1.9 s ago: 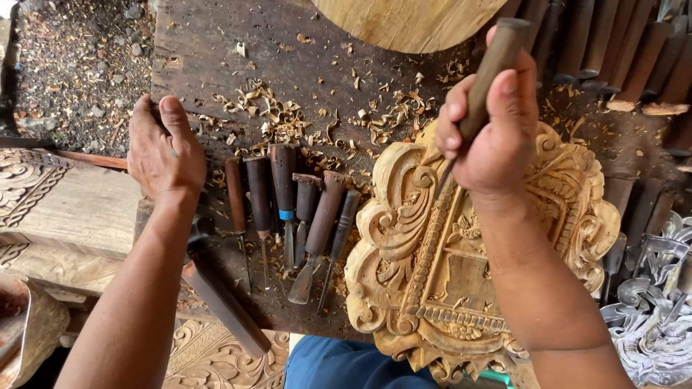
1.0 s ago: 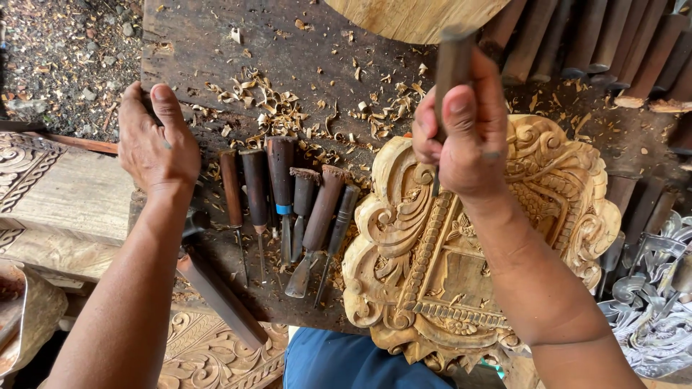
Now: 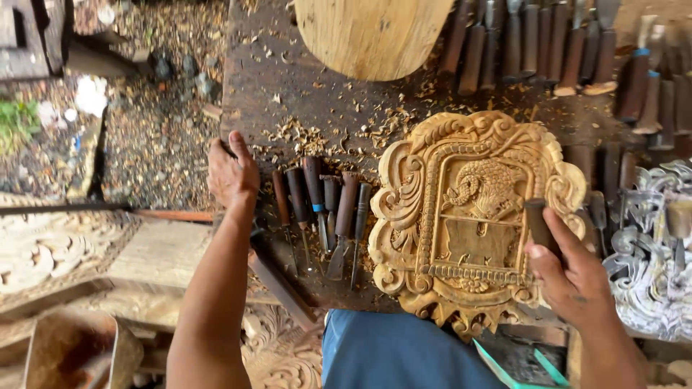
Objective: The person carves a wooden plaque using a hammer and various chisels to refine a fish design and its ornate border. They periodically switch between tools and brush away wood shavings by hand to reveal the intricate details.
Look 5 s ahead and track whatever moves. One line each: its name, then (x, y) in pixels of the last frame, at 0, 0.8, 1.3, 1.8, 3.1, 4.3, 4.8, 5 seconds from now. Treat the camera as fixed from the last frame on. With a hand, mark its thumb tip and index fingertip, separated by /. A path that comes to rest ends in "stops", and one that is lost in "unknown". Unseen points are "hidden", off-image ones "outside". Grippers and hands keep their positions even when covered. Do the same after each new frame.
narrow chisel with olive-brown handle: (543, 238) (644, 211) stops
claw hammer with wooden handle: (276, 281) (276, 281) (258, 292) (293, 282) outside hidden hidden hidden
narrow chisel with reddish-brown handle: (284, 211) (284, 211) (284, 211) (284, 211) (506, 292) (533, 236) (519, 224) (516, 261)
left hand: (233, 135)/(227, 147) (262, 218)/(236, 199) (295, 317)/(255, 299) (320, 333)/(310, 304) (491, 304)/(507, 274) (552, 263)/(549, 241) (529, 255)/(534, 233) (525, 287)/(536, 259)
right hand: (539, 256)/(551, 214) (588, 327)/(621, 291) (594, 259)/(603, 221) (468, 297)/(457, 269) outside outside outside (681, 386)/outside

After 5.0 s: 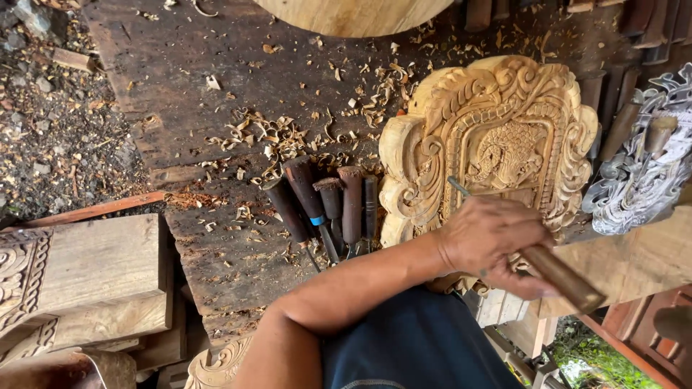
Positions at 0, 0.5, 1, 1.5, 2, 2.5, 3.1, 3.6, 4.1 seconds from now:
claw hammer with wooden handle: hidden hidden (682, 298) hidden hidden hidden hidden (645, 265) hidden
narrow chisel with reddish-brown handle: (541, 259) (540, 222) (571, 302) (541, 256) (541, 235) (552, 182) (535, 215) (541, 299) (534, 265)
left hand: (549, 287)/(545, 237) (556, 251)/(540, 213) (572, 352)/(553, 283) (567, 308)/(534, 252) (570, 271)/(546, 237) (579, 214)/(546, 205) (567, 251)/(537, 203) (559, 353)/(529, 292) (562, 308)/(532, 261)
right hand: (609, 289)/(639, 279) (612, 285)/(642, 272) (619, 284)/(650, 269) (621, 284)/(652, 266) (620, 279)/(653, 259) (613, 269)/(644, 246) (613, 265)/(646, 240) (597, 288)/(631, 264) (606, 302)/(641, 277)

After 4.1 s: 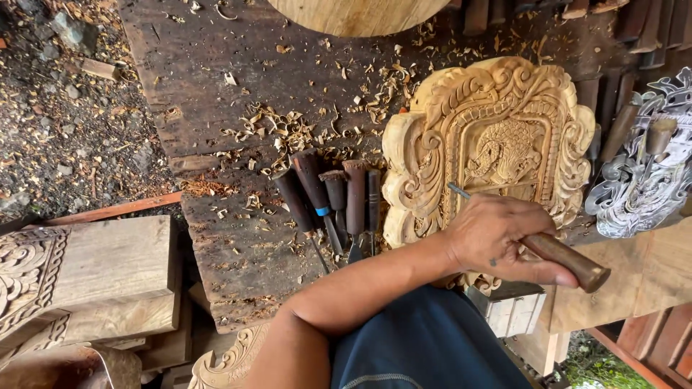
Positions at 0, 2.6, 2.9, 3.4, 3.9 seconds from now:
narrow chisel with olive-brown handle: (615, 137) hidden (483, 257) (461, 263) (463, 268)
narrow chisel with reddish-brown handle: (541, 244) (264, 185) stops
left hand: (569, 287)/(540, 246) (280, 244)/(272, 237) (433, 271)/(450, 256) (441, 252)/(472, 220) (437, 252)/(467, 222)

